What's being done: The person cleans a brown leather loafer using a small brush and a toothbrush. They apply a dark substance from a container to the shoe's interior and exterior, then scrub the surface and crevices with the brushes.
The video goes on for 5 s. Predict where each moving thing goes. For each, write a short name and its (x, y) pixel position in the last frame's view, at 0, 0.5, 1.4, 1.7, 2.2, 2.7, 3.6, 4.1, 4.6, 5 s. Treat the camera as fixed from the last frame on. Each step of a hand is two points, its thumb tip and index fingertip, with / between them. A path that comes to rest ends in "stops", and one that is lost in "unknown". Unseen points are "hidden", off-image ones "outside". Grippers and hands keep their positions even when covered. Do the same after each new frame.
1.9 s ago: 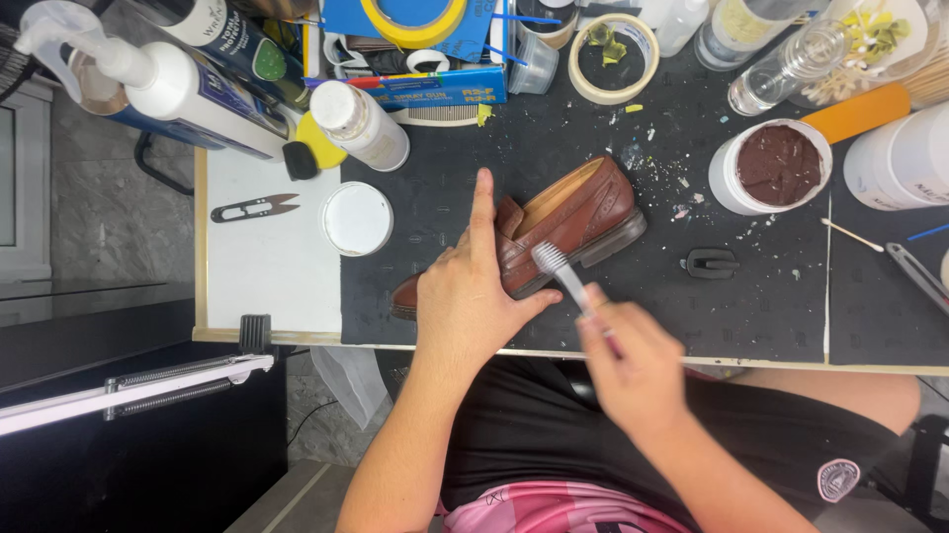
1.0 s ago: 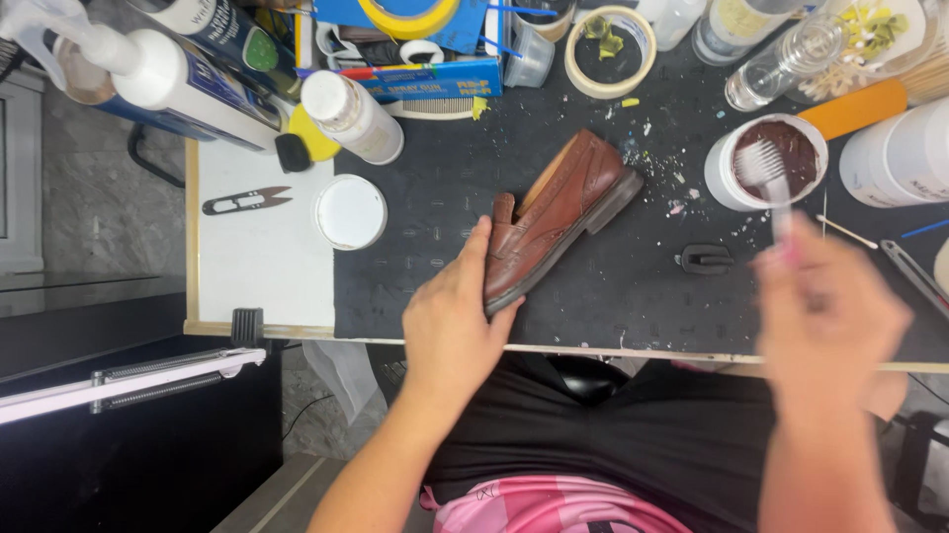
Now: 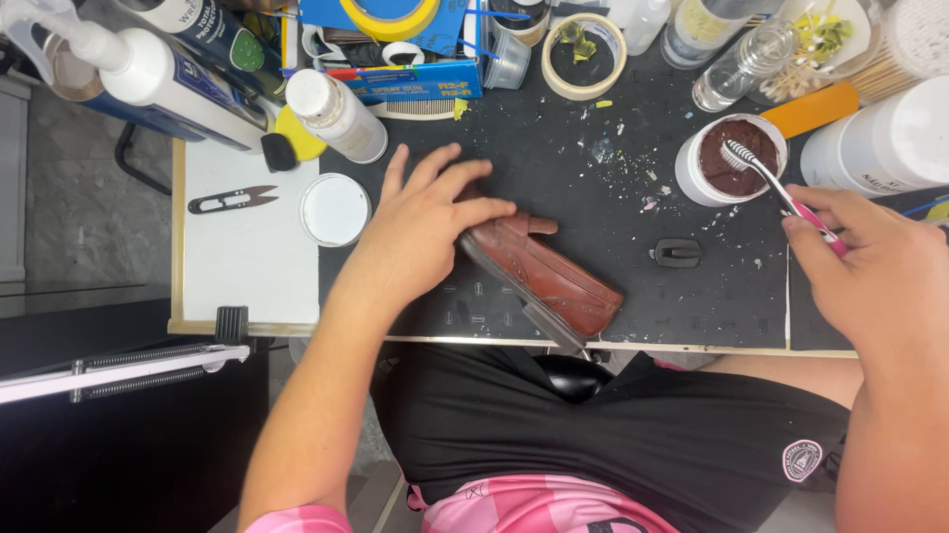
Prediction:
brown leather loafer: (526, 266) (514, 246) (523, 245) (536, 236) (532, 236) (538, 231) (519, 239) (515, 245) (504, 237) (511, 229)
pink and white toothbrush: (786, 197) (776, 218) (619, 295) (601, 306) (594, 293) (575, 298) (595, 248) (594, 255) (567, 260) (574, 230)
left hand: (444, 231)/(509, 201) (567, 344)/(501, 287) (464, 324)/(486, 250) (520, 309)/(494, 244) (512, 306)/(491, 242) (512, 305)/(494, 240) (432, 302)/(473, 238) (419, 300)/(472, 239) (416, 293)/(459, 239) (425, 288)/(459, 237)
right hand: (789, 223)/(802, 187) (793, 235)/(772, 214) (623, 318)/(622, 281) (607, 325)/(603, 294) (602, 301)/(605, 277) (593, 295)/(590, 288) (581, 273)/(581, 275) (584, 278)/(583, 265) (575, 268)/(575, 240) (578, 250)/(579, 218)

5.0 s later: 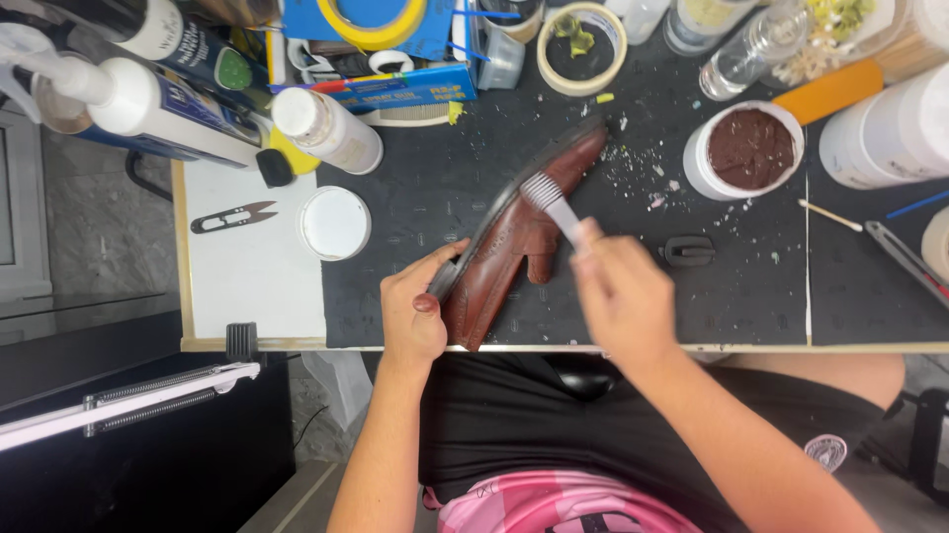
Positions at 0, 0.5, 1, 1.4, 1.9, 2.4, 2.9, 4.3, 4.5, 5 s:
brown leather loafer: (512, 237) (510, 236) (506, 236) (510, 238) (511, 226) (513, 224) (520, 224) stops
pink and white toothbrush: (577, 237) (593, 237) (562, 288) (538, 334) (557, 306) (585, 336) (804, 204) (596, 332) stops
left hand: (421, 301)/(460, 243) (415, 311)/(460, 239) (390, 347)/(460, 240) (402, 349)/(473, 241) (409, 343)/(471, 243) (390, 332)/(465, 243) (426, 342)/(471, 257) (445, 320)/(486, 235) (442, 320)/(486, 235) (405, 309)/(487, 230)
right hand: (581, 257)/(581, 225) (586, 258)/(588, 223) (570, 310)/(559, 286) (553, 346)/(546, 327) (558, 329)/(554, 316) (594, 346)/(597, 339) (807, 227)/(811, 201) (626, 340)/(606, 322) stops

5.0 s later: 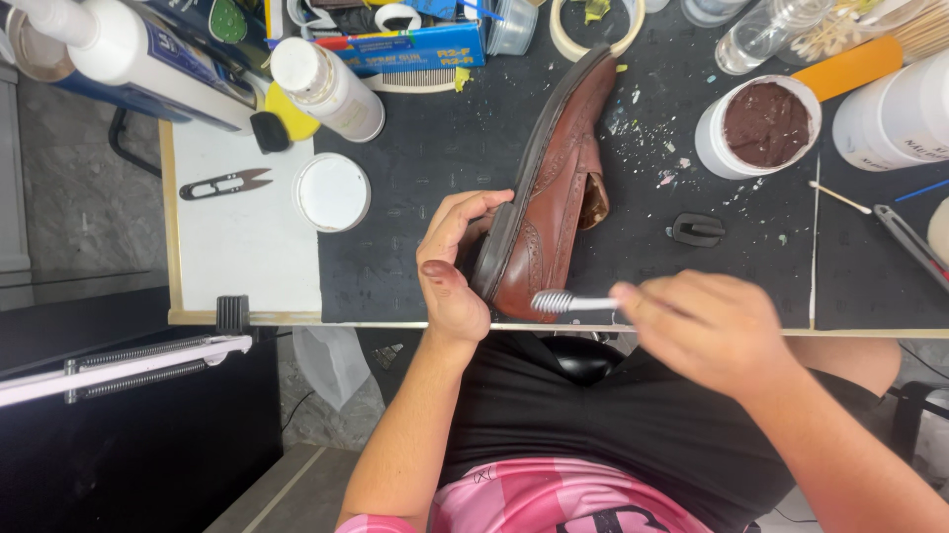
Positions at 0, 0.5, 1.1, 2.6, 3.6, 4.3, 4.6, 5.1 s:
brown leather loafer: (549, 185) (545, 195) (539, 209) (515, 193) (528, 221) (534, 231) (542, 240) (535, 221)
pink and white toothbrush: (612, 303) (628, 273) (562, 343) (848, 183) (680, 264) (643, 257) (651, 266) (646, 289)
left hand: (427, 268)/(506, 194) (418, 288)/(501, 204) (397, 316)/(487, 230) (363, 190)/(395, 167) (526, 253)/(491, 179) (531, 287)/(503, 204) (551, 308)/(517, 211) (532, 315)/(520, 190)
right hand: (642, 314)/(625, 291) (635, 287)/(626, 264) (588, 356)/(572, 334) (850, 214)/(867, 172) (688, 291)/(685, 254) (634, 285)/(634, 252) (650, 291)/(647, 258) (660, 312)/(650, 279)

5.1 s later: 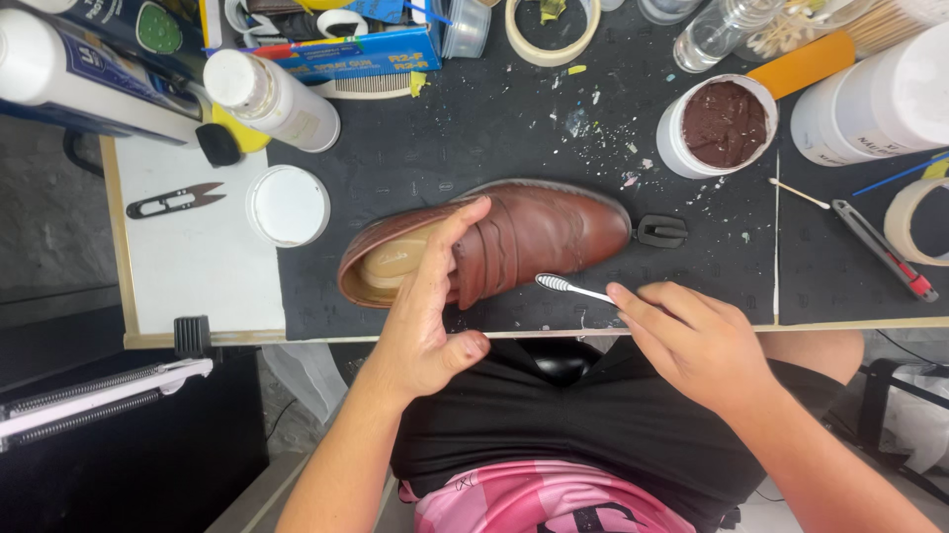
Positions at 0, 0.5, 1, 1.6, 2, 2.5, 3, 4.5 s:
brown leather loafer: (486, 244) (496, 251) (500, 248) (496, 241) (495, 240) (507, 237) (511, 246) (506, 225)
pink and white toothbrush: (612, 299) (603, 281) (628, 280) (661, 234) (752, 189) (753, 190) (755, 196) (551, 238)
left hand: (483, 348)/(474, 208) (472, 345)/(482, 221) (486, 342)/(468, 209) (531, 373)/(458, 267) (549, 349)/(471, 258) (528, 333)/(462, 237) (535, 330)/(531, 284) (535, 326)/(459, 162)
right hand: (628, 321)/(615, 289) (612, 308)/(603, 278) (625, 300)/(627, 269) (655, 257)/(669, 222) (749, 212)/(762, 178) (748, 214)/(760, 179) (748, 220)/(762, 193) (559, 265)/(555, 254)

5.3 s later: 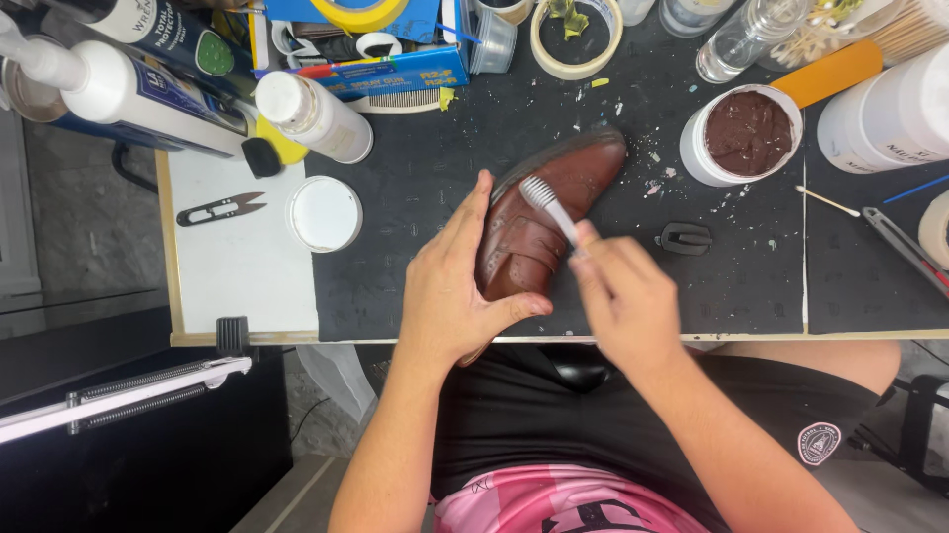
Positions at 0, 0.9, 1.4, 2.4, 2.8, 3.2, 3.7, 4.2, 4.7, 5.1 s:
brown leather loafer: (526, 234) (512, 240) (518, 235) (511, 243) (519, 236) (497, 234) (525, 250) (525, 242) (541, 235) (532, 246)
pink and white toothbrush: (574, 237) (646, 210) (597, 244) (812, 199) (858, 201) (797, 236) (653, 313) (560, 311) (567, 300) (609, 283)
left hand: (552, 312)/(481, 174) (428, 250)/(464, 179) (453, 252)/(471, 173) (491, 332)/(452, 288) (475, 304)/(361, 219) (449, 294)/(351, 200) (451, 313)/(383, 202) (459, 313)/(375, 231) (499, 327)/(406, 264) (475, 322)/(377, 249)
right hand: (577, 259)/(579, 231) (616, 233)/(625, 197) (584, 261)/(585, 226) (774, 220)/(783, 183) (813, 213)/(830, 176) (789, 237)/(778, 211) (655, 319)/(651, 289) (576, 319)/(578, 294) (564, 320)/(569, 292) (613, 301)/(616, 274)

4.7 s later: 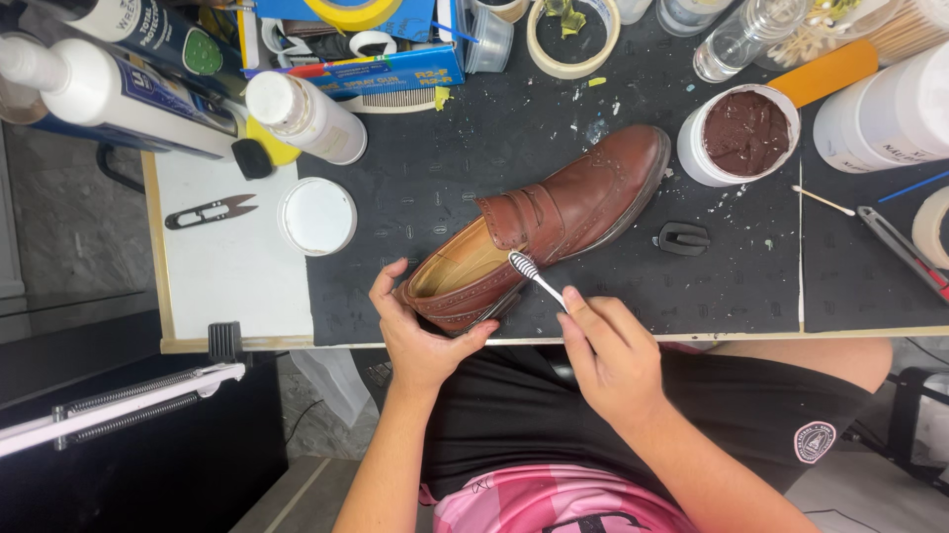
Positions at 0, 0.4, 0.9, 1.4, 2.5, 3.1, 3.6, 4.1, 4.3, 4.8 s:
pink and white toothbrush: (564, 301) (606, 283) (613, 290) (607, 317) (815, 214) stops
small black brush: (681, 238) (681, 238) (681, 238) (681, 238) (774, 154) (777, 127) (551, 290) (549, 287) (542, 240) (550, 220)
left hand: (496, 326)/(401, 263) (472, 321)/(371, 249) (489, 339)/(421, 269) (524, 235)/(533, 234) (499, 229)/(519, 211) (510, 232)/(530, 224) (508, 231)/(528, 231) (506, 231)/(528, 231) (497, 222)/(523, 215) (513, 234)/(534, 235)
right hand: (561, 319)/(566, 290) (610, 299)/(613, 272) (624, 305)/(618, 276) (612, 329)/(606, 300) (749, 176)/(764, 157) (761, 147)/(770, 127) (554, 301)/(552, 281) (553, 296)/(555, 275) (546, 259)/(549, 239) (554, 234)/(560, 217)

